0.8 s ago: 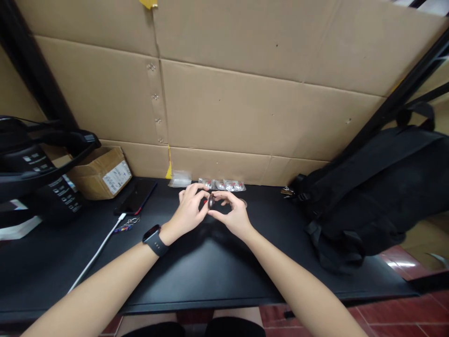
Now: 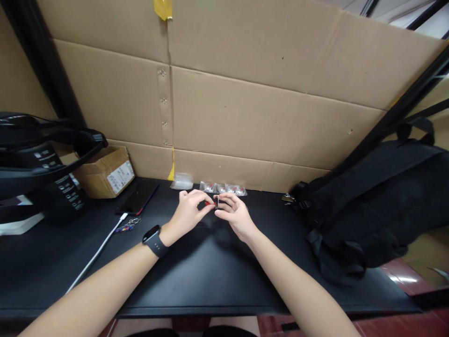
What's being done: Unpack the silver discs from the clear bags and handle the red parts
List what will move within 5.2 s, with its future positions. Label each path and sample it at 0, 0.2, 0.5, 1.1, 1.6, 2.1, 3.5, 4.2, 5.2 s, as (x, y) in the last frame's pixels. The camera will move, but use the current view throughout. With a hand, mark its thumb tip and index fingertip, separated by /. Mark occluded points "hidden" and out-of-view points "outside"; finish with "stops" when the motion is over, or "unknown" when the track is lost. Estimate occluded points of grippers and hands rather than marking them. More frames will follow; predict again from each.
silver disc: (216, 202) (216, 202) (216, 204) (219, 207) (218, 207) (217, 218) (222, 224) stops
silver disc: (244, 208) (244, 208) (244, 208) (244, 208) (244, 208) (244, 208) (220, 203) (216, 206) (217, 205)
small red pin: (212, 204) (212, 204) (213, 205) (215, 205) (215, 206) (216, 215) (223, 222) stops
left hand: (213, 205)/(212, 206) (213, 205)/(214, 205) (214, 204)/(215, 204) (215, 207)/(216, 208) (213, 204)/(214, 205) (214, 219)/(217, 217) (210, 201)/(209, 201) (213, 205)/(215, 208) (214, 205)/(214, 206)
right hand: (216, 214)/(221, 198) (216, 216)/(220, 198) (216, 217)/(220, 199) (218, 208)/(224, 206) (218, 206)/(216, 211) (216, 213)/(217, 217) (220, 212)/(221, 200) (213, 219)/(218, 202) (221, 204)/(217, 210)

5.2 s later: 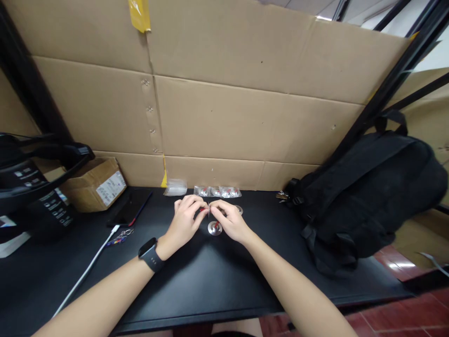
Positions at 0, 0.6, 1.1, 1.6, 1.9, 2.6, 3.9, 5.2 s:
silver disc: (215, 227) (215, 227) (214, 228) (210, 212) (209, 216) (209, 217) (226, 199) (218, 224)
silver disc: (209, 210) (208, 216) (203, 214) (208, 212) (207, 216) (208, 217) (224, 199) (217, 224)
clear plastic bag: hidden hidden hidden hidden hidden hidden (216, 224) (209, 214)
small red pin: (217, 226) (217, 226) (218, 223) (214, 213) (213, 215) (216, 216) (231, 201) (222, 222)
left hand: (207, 210)/(207, 210) (209, 215)/(209, 215) (201, 212)/(202, 216) (208, 213)/(207, 214) (209, 215)/(208, 214) (205, 213)/(205, 208) (210, 237)/(209, 240) (204, 241)/(219, 236)
right hand: (213, 208)/(209, 215) (210, 213)/(210, 218) (218, 227)/(217, 227) (212, 212)/(213, 213) (211, 214)/(210, 210) (212, 226)/(202, 212) (224, 208)/(221, 193) (218, 233)/(222, 226)

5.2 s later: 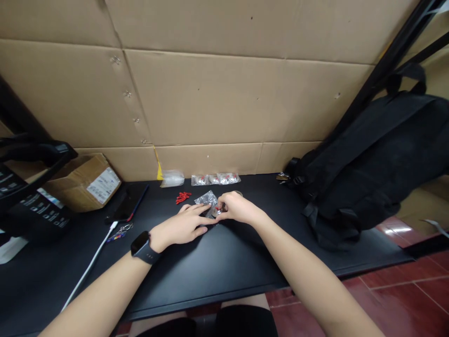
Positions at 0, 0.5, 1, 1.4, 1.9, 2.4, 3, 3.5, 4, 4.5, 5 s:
silver disc: (217, 212) (212, 207) (209, 201) (209, 201) (208, 203) (209, 203) (206, 201) (210, 176) hidden hidden hidden
silver disc: (215, 212) (210, 208) (208, 201) (207, 201) (206, 203) (208, 203) (205, 201) (209, 176) hidden hidden hidden
clear plastic bag: (207, 203) (207, 205) (209, 207) (211, 209) (207, 203) (208, 202) (206, 202) (210, 177) (231, 180) stops
small red pin: (221, 210) (216, 205) (215, 202) (213, 200) hidden hidden (210, 203) (211, 176) hidden hidden hidden
left hand: (204, 229)/(219, 223) (203, 230)/(220, 224) (202, 229)/(215, 225) (202, 211)/(204, 207) (200, 204)/(194, 212) (200, 206)/(205, 196) (198, 204)/(199, 192) (172, 190)/(176, 186) (179, 195)/(182, 190) (186, 199)/(187, 193) (185, 201)/(187, 194)
right hand: (218, 220)/(221, 213) (214, 212)/(215, 207) (212, 203)/(213, 198) (217, 207)/(215, 203) (214, 200)/(218, 202) (214, 204)/(209, 193) (211, 205)/(211, 191) (216, 178)/(215, 170) (232, 189)/(233, 183) (238, 203)/(238, 189) (237, 203)/(237, 192)

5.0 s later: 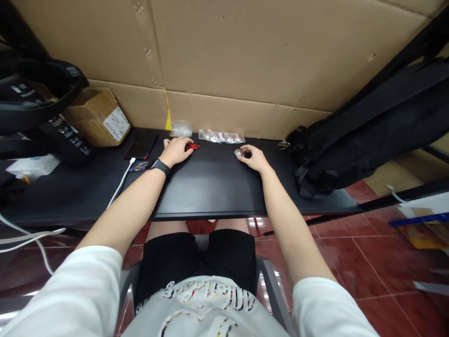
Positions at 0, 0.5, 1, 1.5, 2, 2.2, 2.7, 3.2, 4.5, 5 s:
silver disc: (239, 153) (239, 152) (239, 152) (240, 149) (237, 147) (238, 148) (239, 147) (240, 150) (230, 147) (239, 148)
small red pin: hidden hidden hidden (187, 140) (196, 143) (196, 143) (197, 143) (197, 143) (200, 143) (203, 148)
left hand: (192, 149)/(194, 144) (194, 148)/(196, 150) (192, 144)/(193, 145) (186, 140)/(188, 137) (198, 143)/(199, 145) (199, 144)/(199, 146) (199, 144)/(199, 146) (199, 142)/(198, 144) (200, 142)/(200, 144) (203, 148)/(203, 149)
right hand: (239, 157)/(240, 149) (240, 158)/(238, 151) (239, 156)/(239, 154) (237, 153)/(241, 146) (235, 151)/(239, 143) (235, 151)/(239, 145) (236, 151)/(240, 145) (237, 153)/(241, 146) (227, 151)/(229, 143) (236, 151)/(240, 145)

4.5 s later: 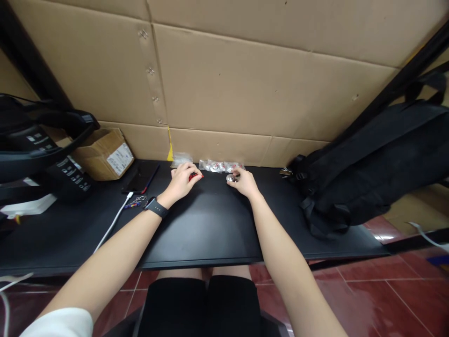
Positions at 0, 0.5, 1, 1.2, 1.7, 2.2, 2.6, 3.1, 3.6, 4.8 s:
silver disc: (231, 178) (240, 178) (241, 177) (227, 173) (205, 177) (209, 178) (209, 187) (214, 192) stops
silver disc: hidden hidden hidden hidden (241, 181) (241, 181) (241, 181) (241, 181) (240, 180) (209, 177)
small red pin: (201, 176) (204, 180) (205, 182) (207, 179) (201, 178) (206, 178) (210, 185) (215, 188) (215, 188) hidden
small red pin: hidden hidden hidden hidden hidden hidden hidden hidden (202, 188) (206, 177)
left hand: (201, 176)/(201, 177) (204, 182)/(203, 183) (204, 183)/(204, 183) (205, 179)/(206, 181) (207, 179)/(207, 181) (207, 179)/(206, 182) (211, 189)/(212, 184) (192, 180)/(198, 176) (200, 187)/(203, 190) (207, 178)/(208, 179)
right hand: (229, 183)/(230, 174) (238, 182)/(242, 176) (238, 179)/(243, 174) (224, 178)/(228, 171) (205, 186)/(209, 176) (211, 178)/(210, 183) (212, 181)/(212, 184) (233, 180)/(233, 175) (239, 182)/(239, 175) (207, 185)/(212, 173)

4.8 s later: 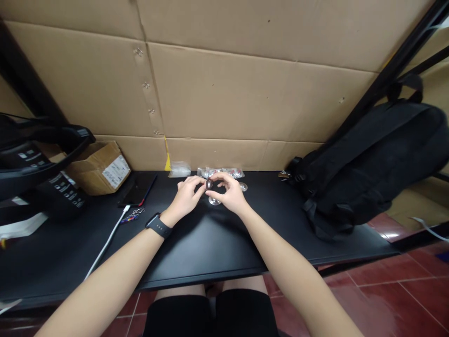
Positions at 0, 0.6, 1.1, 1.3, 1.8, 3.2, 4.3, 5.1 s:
silver disc: (214, 200) (214, 200) (214, 200) (214, 200) (214, 200) (209, 192) (207, 194) (212, 188)
silver disc: (208, 184) (208, 186) (210, 186) (209, 193) (207, 190) (208, 193) (205, 194) (214, 188)
small red pin: (205, 184) (205, 186) (206, 185) (210, 191) (204, 187) (205, 192) (204, 194) (208, 190)
left hand: (206, 186)/(208, 187) (205, 187)/(207, 187) (205, 184)/(206, 185) (204, 183)/(205, 181) (204, 189)/(204, 191) (207, 191)/(207, 192) (203, 193)/(203, 197) (186, 183)/(187, 178)
right hand: (207, 193)/(211, 180) (206, 194)/(211, 185) (209, 188)/(210, 193) (211, 189)/(212, 192) (214, 197)/(213, 192) (207, 197)/(207, 189) (204, 201)/(203, 187) (211, 195)/(208, 183)

